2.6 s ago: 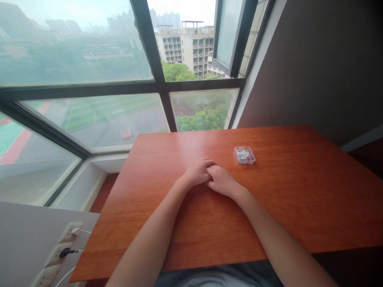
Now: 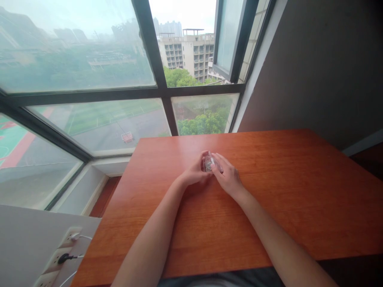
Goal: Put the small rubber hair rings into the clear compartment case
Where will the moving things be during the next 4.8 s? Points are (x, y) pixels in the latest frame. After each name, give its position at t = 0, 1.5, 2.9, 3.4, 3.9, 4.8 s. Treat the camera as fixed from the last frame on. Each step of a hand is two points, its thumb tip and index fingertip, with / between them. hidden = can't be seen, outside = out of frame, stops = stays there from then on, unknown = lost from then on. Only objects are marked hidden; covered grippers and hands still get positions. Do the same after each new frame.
clear plastic case: (208, 165) (170, 156) (180, 159) (168, 151) (181, 155) (180, 152)
clear plastic lid: (215, 163) (214, 160) (213, 161) (215, 161) (213, 167) (198, 163)
bunch of small rubber hair rings: (208, 166) (175, 169) stops
left hand: (215, 175)/(213, 154) (172, 166)/(173, 148) (184, 165)/(182, 149) (174, 153)/(161, 143) (183, 159)/(176, 149) (175, 152)/(174, 146)
right hand: (213, 166)/(211, 154) (214, 163)/(215, 155) (213, 164)/(214, 156) (216, 160)/(212, 163) (218, 160)/(215, 170) (211, 170)/(208, 165)

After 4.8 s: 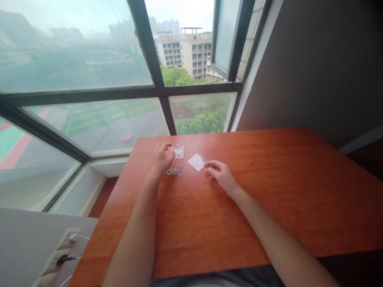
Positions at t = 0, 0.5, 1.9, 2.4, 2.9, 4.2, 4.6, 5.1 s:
left hand: (173, 152)/(172, 146) (192, 161)/(193, 164) (212, 177)/(213, 177) (213, 177)/(216, 173) stops
right hand: (209, 169)/(206, 165) (206, 175)/(199, 167) (215, 173)/(209, 173) (217, 172)/(211, 172) stops

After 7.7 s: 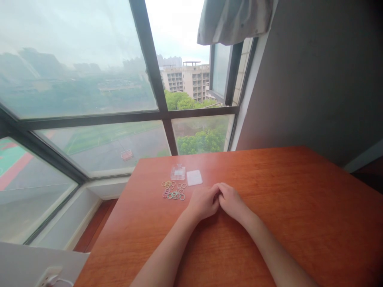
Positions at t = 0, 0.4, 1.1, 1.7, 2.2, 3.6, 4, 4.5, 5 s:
left hand: (216, 198)/(219, 195) (216, 199)/(219, 195) (216, 199)/(219, 195) (216, 199)/(219, 195) (216, 199)/(219, 195) (216, 199)/(219, 196) (217, 199)/(220, 195) (209, 191)/(211, 191) (171, 172)/(170, 168)

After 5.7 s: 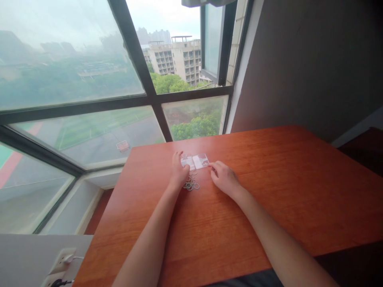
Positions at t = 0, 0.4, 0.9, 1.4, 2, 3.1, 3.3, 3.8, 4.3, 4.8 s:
clear plastic case: (188, 163) (200, 167) (196, 168) (196, 167) (199, 167) (198, 169) stops
clear plastic lid: (201, 161) (214, 162) (211, 165) stops
bunch of small rubber hair rings: (191, 182) (201, 186) (199, 185) (202, 188) (203, 190) stops
left hand: (185, 166)/(184, 152) (197, 169)/(200, 159) (190, 164)/(190, 161) (194, 190)/(195, 186) (198, 175)/(199, 171) (191, 178)/(193, 180) (192, 178)/(193, 179) (195, 176)/(194, 179) (192, 178)/(194, 180) (189, 173)/(190, 175)
right hand: (213, 171)/(208, 167) (218, 170)/(215, 168) (214, 173)/(209, 172) (207, 182)/(205, 179) (213, 173)/(210, 172) (211, 176)/(207, 176) (211, 176)/(207, 176) (211, 176)/(207, 175) (211, 176)/(207, 176) (206, 188)/(201, 186)

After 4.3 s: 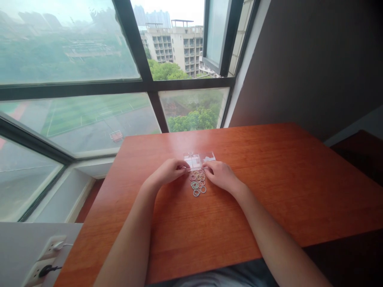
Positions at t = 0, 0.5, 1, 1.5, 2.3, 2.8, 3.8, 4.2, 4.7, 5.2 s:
left hand: (187, 171)/(189, 173) (184, 166)/(185, 167) (184, 166)/(186, 167) (185, 166)/(187, 168) (185, 168)/(187, 171) (185, 165)/(187, 167) (191, 160)/(192, 161) (184, 154)/(184, 155) (185, 155)/(186, 155) (186, 156)/(187, 157)
right hand: (206, 170)/(202, 169) (201, 181)/(195, 179) (202, 174)/(200, 175) (203, 180)/(201, 178) (204, 174)/(202, 176) (205, 166)/(204, 166) (204, 165)/(203, 164) (203, 166)/(202, 166) (203, 170)/(201, 170) (203, 175)/(202, 176)

